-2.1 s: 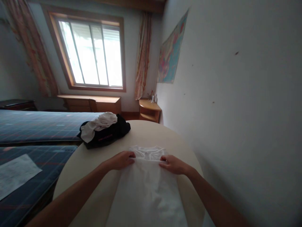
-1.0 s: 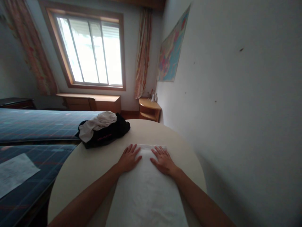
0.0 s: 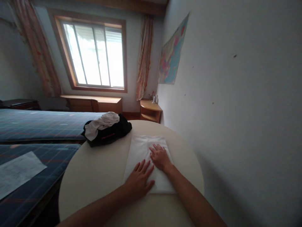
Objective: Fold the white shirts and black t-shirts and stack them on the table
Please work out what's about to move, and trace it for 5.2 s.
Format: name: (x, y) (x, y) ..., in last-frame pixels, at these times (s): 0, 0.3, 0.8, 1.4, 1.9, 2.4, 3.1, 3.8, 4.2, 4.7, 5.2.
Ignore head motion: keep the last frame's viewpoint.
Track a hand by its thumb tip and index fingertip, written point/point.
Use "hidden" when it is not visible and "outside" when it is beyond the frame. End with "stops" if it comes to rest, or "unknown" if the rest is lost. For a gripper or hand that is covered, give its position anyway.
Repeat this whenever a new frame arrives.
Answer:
folded white t-shirt: (148, 162) (148, 162) (148, 162) (148, 162) (146, 174) (146, 169) (147, 169) (146, 177) stops
left hand: (155, 182)/(155, 166) (149, 184)/(148, 167) (140, 183)/(142, 175) (144, 159)/(145, 150) (133, 148)/(134, 143) (134, 140)/(135, 139) (130, 148)/(130, 146) (115, 188)/(122, 183) (128, 183)/(124, 187) (142, 170)/(143, 158) (142, 170)/(143, 158)
right hand: (151, 153)/(149, 147) (150, 163)/(149, 156) (146, 192)/(147, 173) (147, 160)/(148, 151) (160, 149)/(160, 145) (162, 142)/(162, 140) (169, 150)/(167, 147) (177, 194)/(169, 189) (166, 197)/(168, 195) (143, 173)/(145, 160) (141, 183)/(144, 163)

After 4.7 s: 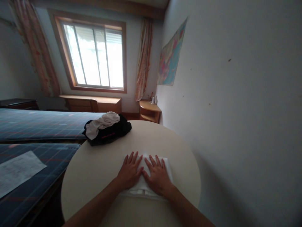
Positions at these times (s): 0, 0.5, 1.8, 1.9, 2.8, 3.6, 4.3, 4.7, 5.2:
folded white t-shirt: (144, 175) (144, 175) (162, 148) (167, 145) (175, 138) stops
loose white t-shirt: (102, 123) (102, 123) (102, 123) (102, 123) (102, 123) (102, 123) (112, 120) (138, 153) (141, 154)
left hand: (142, 168)/(143, 157) (142, 167)/(143, 157) (133, 160)/(133, 153) (134, 162)/(134, 154) (134, 162)/(134, 154) (126, 141)/(126, 133) (122, 122)/(122, 114) (137, 151)/(135, 138) (140, 154)/(136, 143)
right hand: (142, 170)/(144, 158) (140, 179)/(143, 161) (152, 152)/(151, 147) (156, 146)/(156, 141) (162, 136)/(166, 133) (148, 155)/(151, 148) (148, 155)/(151, 148) (155, 149)/(155, 142) (169, 142)/(167, 143)

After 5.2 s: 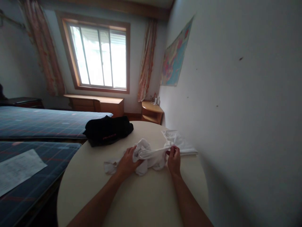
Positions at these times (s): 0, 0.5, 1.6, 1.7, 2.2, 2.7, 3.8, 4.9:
loose white t-shirt: (143, 158) (144, 156) (133, 167) (134, 169) (141, 170) (142, 169) (145, 171) (142, 167)
left hand: (141, 158)/(137, 146) (114, 141)/(116, 143) unknown
right hand: (172, 146)/(171, 147) (188, 147)/(186, 148) (145, 172)/(145, 161) (147, 165)/(147, 162) (158, 158)/(155, 165) (154, 158)/(153, 158) (161, 149)/(161, 150) (170, 150)/(170, 144)

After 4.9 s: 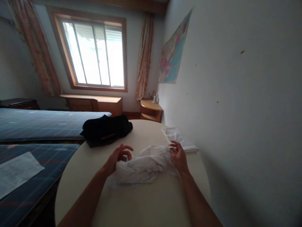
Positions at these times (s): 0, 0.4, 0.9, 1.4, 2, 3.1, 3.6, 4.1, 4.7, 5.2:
loose white t-shirt: (143, 166) (147, 183) (144, 182) (145, 177) (141, 169) (140, 146) (147, 150) (146, 151) (146, 146) (145, 146)
left hand: (125, 146)/(130, 153) (144, 172)/(145, 160) (132, 161)/(131, 160) unknown
right hand: (171, 148)/(170, 142) (169, 149)/(168, 153) (161, 160)/(159, 153) (171, 147)/(169, 149) (168, 149)/(167, 148) (151, 162)/(150, 148) (170, 147)/(168, 144) (161, 152)/(160, 150) (161, 154)/(161, 144) (159, 151)/(157, 150)

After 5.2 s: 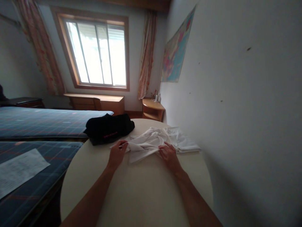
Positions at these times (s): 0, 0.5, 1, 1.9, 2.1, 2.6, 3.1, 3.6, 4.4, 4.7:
loose white t-shirt: (147, 144) (149, 145) (148, 144) (144, 154) (144, 161) (146, 168) (145, 173) (144, 173) (145, 175) (146, 179)
left hand: (127, 143)/(127, 143) (132, 152)/(137, 148) (141, 158)/(145, 158) (115, 149)/(113, 148) (116, 160)/(115, 162) (122, 181)/(114, 189) outside/(124, 214) (122, 215)/(136, 197) (128, 220)/(140, 204) (132, 201)/(141, 188)
right hand: (161, 150)/(159, 149) (165, 149)/(164, 145) (164, 152)/(162, 145) (174, 175)/(170, 169) (182, 177)/(176, 174) (190, 195)/(179, 189) (195, 192)/(184, 191) (196, 192)/(187, 191) (205, 206)/(192, 207) (194, 209)/(185, 207)

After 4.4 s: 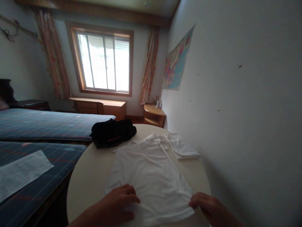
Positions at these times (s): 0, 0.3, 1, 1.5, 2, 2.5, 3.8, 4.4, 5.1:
loose white t-shirt: (146, 179) (147, 182) (141, 184) (143, 187) (143, 189) (144, 190) (139, 188) (144, 187) (136, 189)
left hand: (130, 221)/(141, 207) (134, 203)/(143, 191) (124, 157)/(126, 153) (120, 151)/(121, 151) (123, 160)/(119, 147) (120, 155)/(122, 148) (119, 155)/(114, 152) (132, 157)/(129, 150) (120, 155)/(114, 153)
right hand: (202, 210)/(190, 211) (192, 213)/(184, 212) (169, 201)/(163, 189) (162, 171)/(162, 159) (165, 179)/(171, 172) (168, 160)/(169, 161) (145, 181)/(149, 165) (151, 166)/(154, 156) (137, 188)/(143, 168)

